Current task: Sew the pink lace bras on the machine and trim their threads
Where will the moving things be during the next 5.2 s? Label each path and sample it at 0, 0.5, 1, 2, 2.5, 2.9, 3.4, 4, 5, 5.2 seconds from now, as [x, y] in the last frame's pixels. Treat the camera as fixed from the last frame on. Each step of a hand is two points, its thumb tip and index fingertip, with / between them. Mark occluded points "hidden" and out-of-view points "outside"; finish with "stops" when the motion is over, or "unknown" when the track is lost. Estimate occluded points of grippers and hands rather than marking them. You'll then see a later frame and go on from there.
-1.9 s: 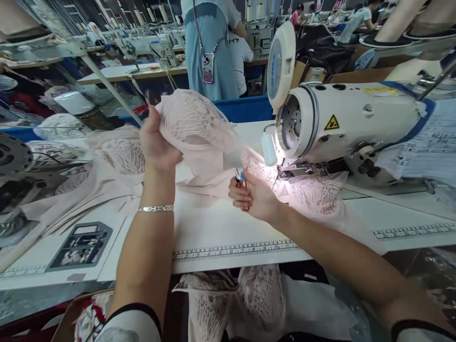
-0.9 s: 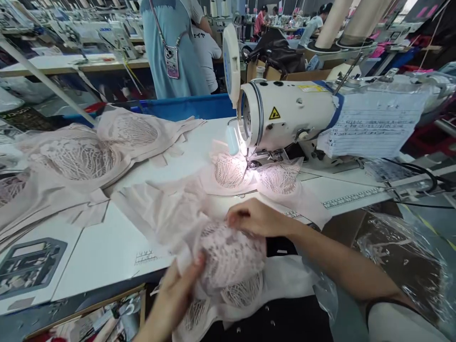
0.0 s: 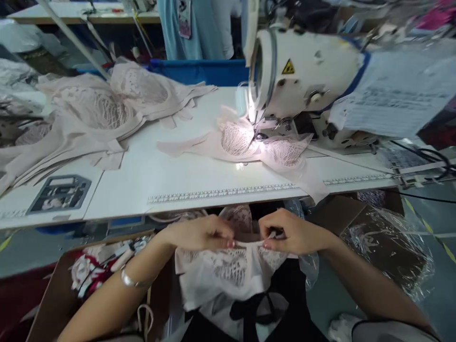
pink lace bra: [239, 266] [246, 259] [237, 262] [261, 236] [257, 236] [259, 232] [258, 231] [258, 229] [275, 238] [278, 238]
small thread snips: [274, 233] [285, 208] [266, 229] [284, 231] [314, 227] [310, 219] [306, 215] [305, 212] [298, 222] [302, 219]
left hand: [239, 245]/[221, 253] [223, 220]/[207, 229] [239, 214]/[224, 229] [253, 221]/[254, 221] [240, 215]/[238, 214] [239, 218]/[236, 214] [238, 218]/[234, 215] [233, 211]/[230, 211] [279, 239]/[275, 228] [280, 224]/[271, 235]
right hand: [261, 245]/[273, 243] [272, 219]/[285, 221] [262, 251]/[258, 245] [280, 220]/[265, 221] [295, 235]/[297, 240] [288, 217]/[286, 223] [287, 213]/[288, 218] [285, 207]/[297, 215] [280, 225]/[287, 229] [278, 223]/[285, 218]

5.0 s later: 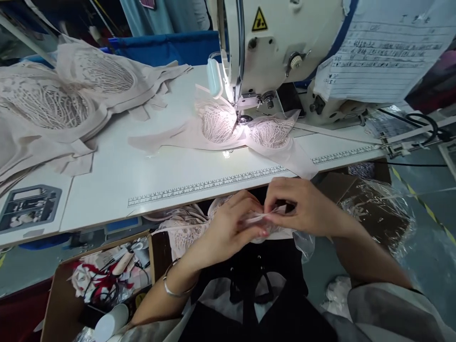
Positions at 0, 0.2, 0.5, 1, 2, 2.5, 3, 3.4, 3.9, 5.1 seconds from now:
pink lace bra: [262, 226] [266, 225] [264, 224] [263, 221] [267, 222] [263, 221] [264, 220] [261, 221] [254, 219] [325, 231]
small thread snips: [285, 206] [290, 203] [297, 203] [304, 196] [299, 197] [283, 197] [285, 193] [283, 196] [287, 205] hidden
left hand: [266, 227]/[262, 216] [267, 211]/[259, 223] [262, 207]/[255, 219] [264, 205]/[251, 215] [277, 201]/[275, 204] [281, 198]/[279, 202] [275, 199]/[276, 203] [274, 195]/[273, 200] [270, 186]/[266, 188] [294, 272]/[266, 250]
right hand: [267, 212]/[274, 215] [266, 210]/[272, 204] [274, 206]/[280, 205] [281, 195]/[295, 201] [277, 197]/[289, 197] [285, 188]/[277, 195] [271, 195]/[279, 192] [290, 186]/[280, 190] [273, 206]/[274, 203] unknown

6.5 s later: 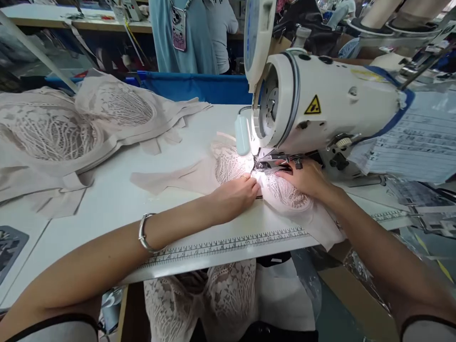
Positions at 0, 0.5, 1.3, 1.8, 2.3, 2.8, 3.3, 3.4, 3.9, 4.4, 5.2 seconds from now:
pink lace bra: [259, 185] [257, 184] [251, 180] [255, 183] [255, 182] [248, 187] [245, 188] [244, 188] [232, 184] [230, 179] [229, 172]
small thread snips: [285, 169] [278, 184] [275, 187] [277, 177] [276, 186] [273, 187] [283, 186] [280, 189] [276, 189] stops
left hand: [248, 192]/[248, 195] [246, 186]/[251, 187] [237, 178]/[249, 179] [255, 186]/[252, 186] [254, 191]/[257, 178] [241, 177]/[252, 176] [259, 191]/[256, 197] [261, 193]/[261, 190] [253, 179]/[252, 186] [242, 179]/[246, 187] [246, 177]/[251, 181]
right hand: [277, 170]/[278, 164] [281, 182]/[258, 175] [280, 185]/[257, 175] [271, 177]/[277, 182] [282, 183]/[259, 177] [278, 183]/[257, 177] [279, 183]/[267, 186] [278, 182]/[268, 188] [276, 178]/[259, 183] [269, 182]/[257, 185] [268, 183]/[257, 184]

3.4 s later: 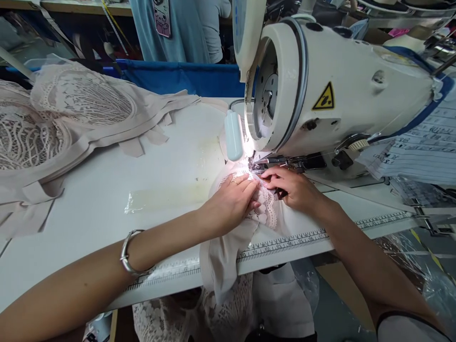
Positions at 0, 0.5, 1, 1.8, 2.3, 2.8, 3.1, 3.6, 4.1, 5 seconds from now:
pink lace bra: [239, 195] [224, 191] [220, 186] [220, 177] [219, 176] [214, 172] [214, 170] [215, 166] [208, 155] hidden
small thread snips: [279, 193] [275, 194] [276, 198] [275, 197] [275, 197] [279, 199] [285, 200] [279, 198] [277, 193] [280, 190]
left hand: [258, 199]/[258, 194] [249, 183]/[248, 190] [237, 183]/[242, 191] [241, 181]/[247, 184] [246, 191]/[229, 205] [244, 188]/[240, 193] [248, 196]/[253, 201] [243, 193]/[256, 190] [237, 179]/[249, 180] [45, 161]/[42, 159]
right hand: [276, 185]/[266, 192] [275, 181]/[256, 187] [267, 186]/[253, 189] [265, 186]/[254, 188] [267, 186]/[257, 191] [265, 189]/[261, 195] [277, 187]/[277, 201] [269, 186]/[264, 196] [282, 185]/[264, 191] [280, 189]/[265, 190]

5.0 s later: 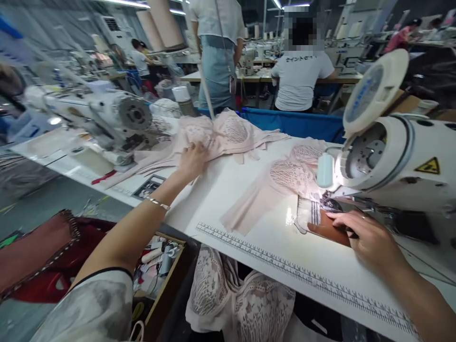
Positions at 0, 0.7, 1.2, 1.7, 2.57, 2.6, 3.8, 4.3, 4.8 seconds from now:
pink lace bra: [210, 138] [218, 165] [300, 273] [294, 273] [288, 257] [288, 258] [351, 278] [335, 262] [333, 263]
small thread snips: [352, 234] [395, 248] [335, 280] [324, 259] [302, 245] [305, 244] [363, 248] [336, 220] [328, 224]
left hand: [208, 154]/[206, 153] [223, 155]/[239, 147] [288, 261]/[274, 268] [300, 267]/[308, 264] [293, 248]/[301, 249] [291, 246]/[302, 245] [322, 263]/[336, 251] [318, 229]/[322, 215] [321, 237]/[316, 221]
right hand: [352, 233]/[334, 227] [356, 227]/[341, 239] [309, 261]/[304, 280] [301, 244]/[311, 252] [289, 236]/[292, 246] [289, 235]/[291, 245] [351, 249]/[370, 266] [328, 215]/[332, 225] [330, 221]/[326, 217]

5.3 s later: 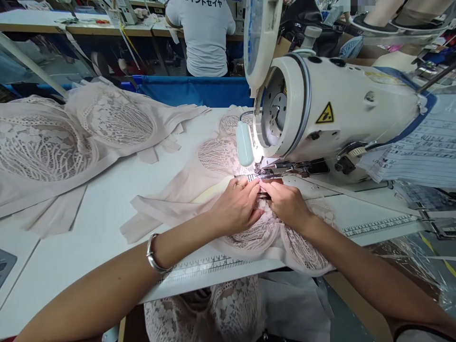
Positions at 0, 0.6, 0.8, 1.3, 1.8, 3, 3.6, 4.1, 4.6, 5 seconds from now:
pink lace bra: [278, 233] [277, 233] [277, 231] [273, 227] [266, 222] [264, 211] [266, 206] [266, 202] [265, 199] [262, 193]
small thread snips: [264, 196] [263, 195] [265, 192] [266, 190] [281, 202] [275, 195] [274, 192] [286, 205] [281, 197] [277, 189]
left hand: [263, 208]/[260, 187] [262, 206]/[258, 183] [263, 205]/[259, 186] [252, 197]/[259, 200] [256, 206]/[260, 202] [261, 205]/[258, 198] [262, 206]/[262, 193] [264, 206]/[263, 191] [263, 203]/[259, 190] [257, 193]/[256, 184]
right hand: [270, 191]/[259, 187] [269, 190]/[258, 183] [271, 189]/[262, 184] [269, 188]/[258, 185] [271, 202]/[279, 205] [281, 194]/[260, 182] [284, 188]/[260, 186] [291, 197]/[270, 194] [285, 193]/[263, 189] [278, 187]/[261, 184]

